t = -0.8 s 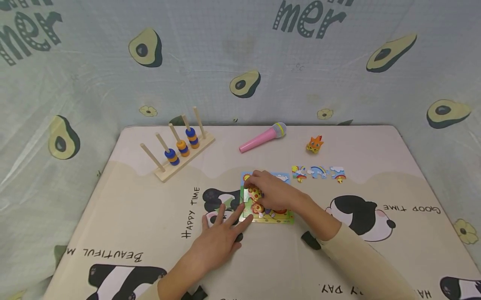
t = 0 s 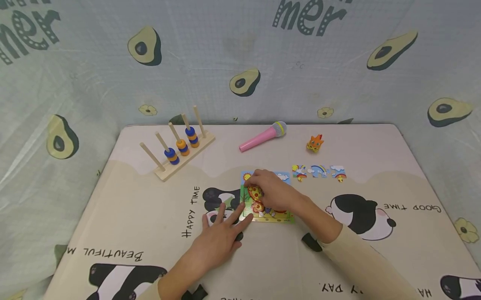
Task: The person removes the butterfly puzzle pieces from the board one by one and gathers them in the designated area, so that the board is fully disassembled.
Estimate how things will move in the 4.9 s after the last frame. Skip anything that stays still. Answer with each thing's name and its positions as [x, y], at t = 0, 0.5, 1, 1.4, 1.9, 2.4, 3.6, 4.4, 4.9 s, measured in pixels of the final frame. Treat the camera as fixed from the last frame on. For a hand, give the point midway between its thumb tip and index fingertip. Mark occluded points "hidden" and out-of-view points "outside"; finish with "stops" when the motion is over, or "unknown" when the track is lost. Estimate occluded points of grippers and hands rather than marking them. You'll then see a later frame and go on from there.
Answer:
puzzle piece with butterfly's upper left wing: [253, 193] [252, 192] [253, 191] [257, 191] [276, 190] [297, 191] [304, 192] stops
right hand: [250, 193] [250, 192] [251, 190] [255, 188] [273, 188] [294, 186] [302, 187] stops

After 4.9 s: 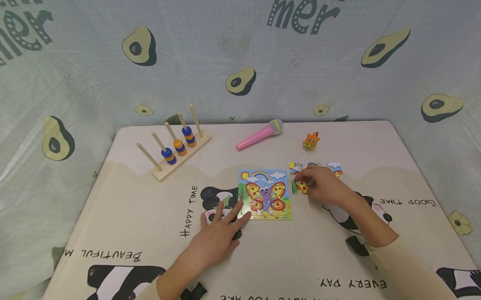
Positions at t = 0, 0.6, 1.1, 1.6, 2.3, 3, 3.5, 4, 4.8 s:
right hand: [299, 185] [287, 183] [266, 187] [263, 187] [263, 189] stops

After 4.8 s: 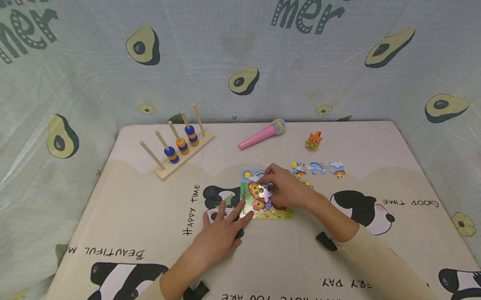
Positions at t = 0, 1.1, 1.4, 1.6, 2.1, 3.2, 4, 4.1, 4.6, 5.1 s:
puzzle piece with purple butterfly face: [267, 189] [279, 190] [285, 189] [289, 189] [305, 189] [323, 187] stops
right hand: [262, 190] [275, 190] [279, 189] [284, 188] [300, 187] [318, 185] [318, 184] [318, 185] [316, 185] [296, 187]

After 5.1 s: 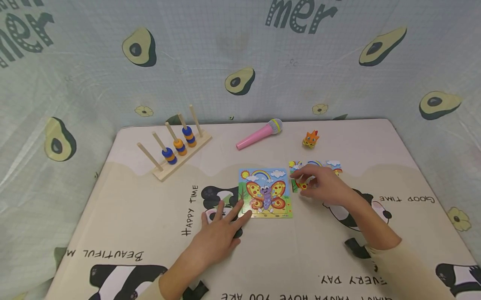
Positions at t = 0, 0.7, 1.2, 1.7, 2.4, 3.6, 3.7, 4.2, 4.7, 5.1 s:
puzzle piece with butterfly's upper right wing: [280, 188] [280, 188] [279, 189] [279, 190] [279, 189] [282, 187] [283, 187] [295, 185] [307, 183] [320, 182]
right hand: [294, 185] [271, 191] [270, 193] [271, 192] [271, 192] [278, 189] [280, 188] [291, 186] [305, 184] [318, 184]

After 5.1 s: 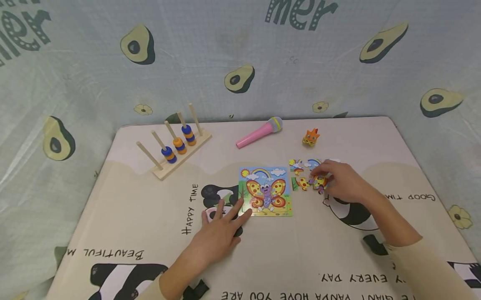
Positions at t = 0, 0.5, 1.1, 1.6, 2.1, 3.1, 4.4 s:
puzzle piece with butterfly's upper right wing: [320, 181] [333, 181] [339, 182] [340, 183] [340, 182] hidden [339, 181]
right hand: [318, 182] [330, 181] [336, 183] [333, 185] [333, 184] [313, 180] [251, 199]

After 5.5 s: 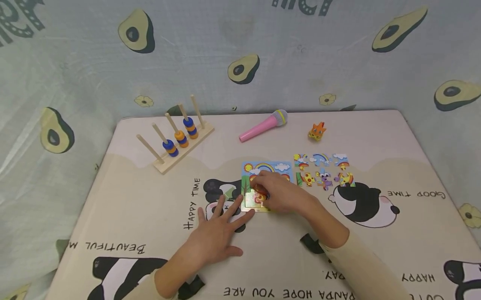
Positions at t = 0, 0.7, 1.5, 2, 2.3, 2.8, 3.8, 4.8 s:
green corner puzzle piece with lower wing: [254, 199] [254, 199] [254, 197] [253, 198] [253, 197] [253, 198] [277, 198] [307, 199]
right hand: [254, 195] [255, 197] [252, 196] [251, 196] [251, 196] [252, 196] [276, 196] [306, 198]

